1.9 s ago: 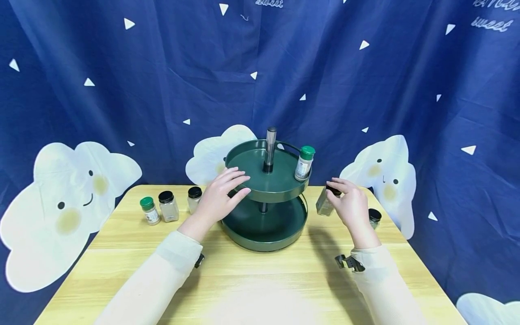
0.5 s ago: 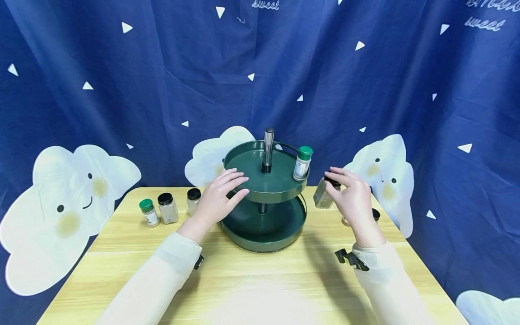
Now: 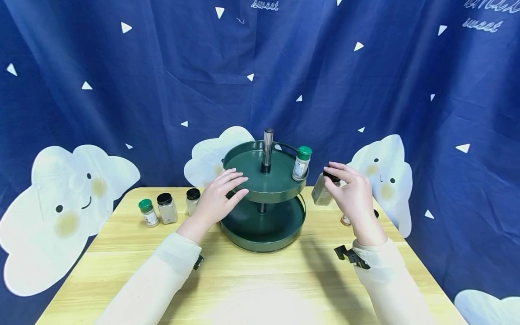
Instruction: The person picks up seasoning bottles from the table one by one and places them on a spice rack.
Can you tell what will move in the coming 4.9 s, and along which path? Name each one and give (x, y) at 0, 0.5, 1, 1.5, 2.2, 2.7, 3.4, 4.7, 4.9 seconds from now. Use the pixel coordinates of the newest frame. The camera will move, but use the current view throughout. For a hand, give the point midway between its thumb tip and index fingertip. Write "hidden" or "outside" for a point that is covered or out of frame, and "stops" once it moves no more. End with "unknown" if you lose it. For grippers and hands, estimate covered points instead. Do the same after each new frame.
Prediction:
square black-lidded jar of beige seasoning: (323, 190) (322, 183) (321, 176) (318, 170) (308, 168) (302, 166) (295, 167) (295, 173) (295, 173)
right hand: (326, 172) (324, 165) (324, 157) (320, 150) (308, 146) (301, 145) (293, 147) (291, 157) (291, 158)

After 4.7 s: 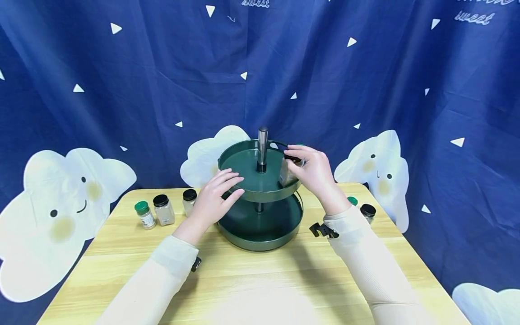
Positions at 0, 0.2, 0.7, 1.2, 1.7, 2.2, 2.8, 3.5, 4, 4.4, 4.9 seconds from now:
right hand: (285, 155) (285, 156) (285, 156) (285, 156) (287, 156) (292, 157) (302, 160) (316, 168) (325, 173) (332, 179) (338, 185)

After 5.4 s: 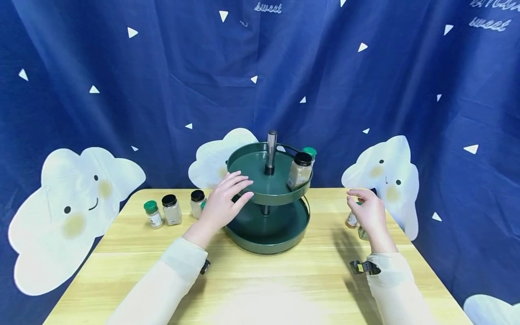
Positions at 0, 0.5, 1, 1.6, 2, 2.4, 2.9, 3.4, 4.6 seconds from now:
right hand: (349, 194) (349, 197) (351, 200) (354, 202) (355, 204) (355, 205) (353, 205) (348, 206) (346, 206)

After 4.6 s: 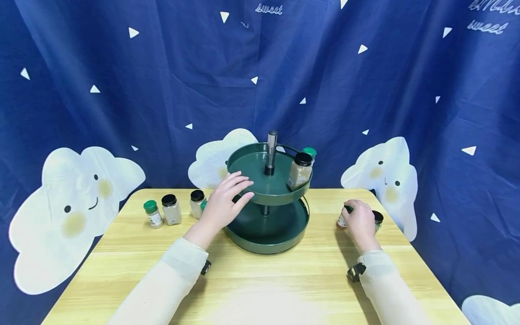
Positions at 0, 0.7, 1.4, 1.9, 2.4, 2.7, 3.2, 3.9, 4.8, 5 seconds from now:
green-capped bottle of red-orange spice: (344, 218) (344, 218) (344, 216) (344, 213) (342, 210) (342, 208) (340, 206) (337, 202) (333, 196) (332, 195)
right hand: (345, 206) (345, 207) (345, 203) (346, 199) (345, 196) (344, 195) (344, 191) (340, 187) (336, 180) (337, 178)

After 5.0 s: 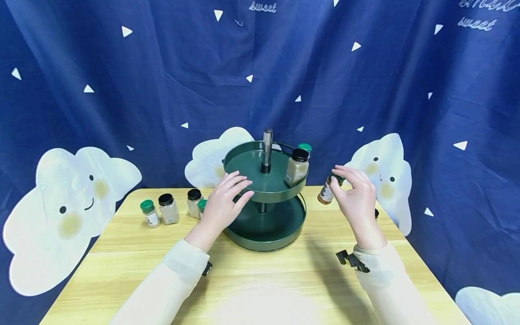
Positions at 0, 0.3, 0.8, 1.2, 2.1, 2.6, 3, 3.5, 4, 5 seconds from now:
green-capped bottle of red-orange spice: (328, 190) (327, 187) (325, 184) (323, 180) (310, 172) (301, 171) (296, 172) (291, 173) (289, 176) (289, 178)
right hand: (333, 174) (332, 171) (331, 167) (328, 163) (314, 152) (305, 151) (299, 152) (293, 154) (289, 159) (285, 165)

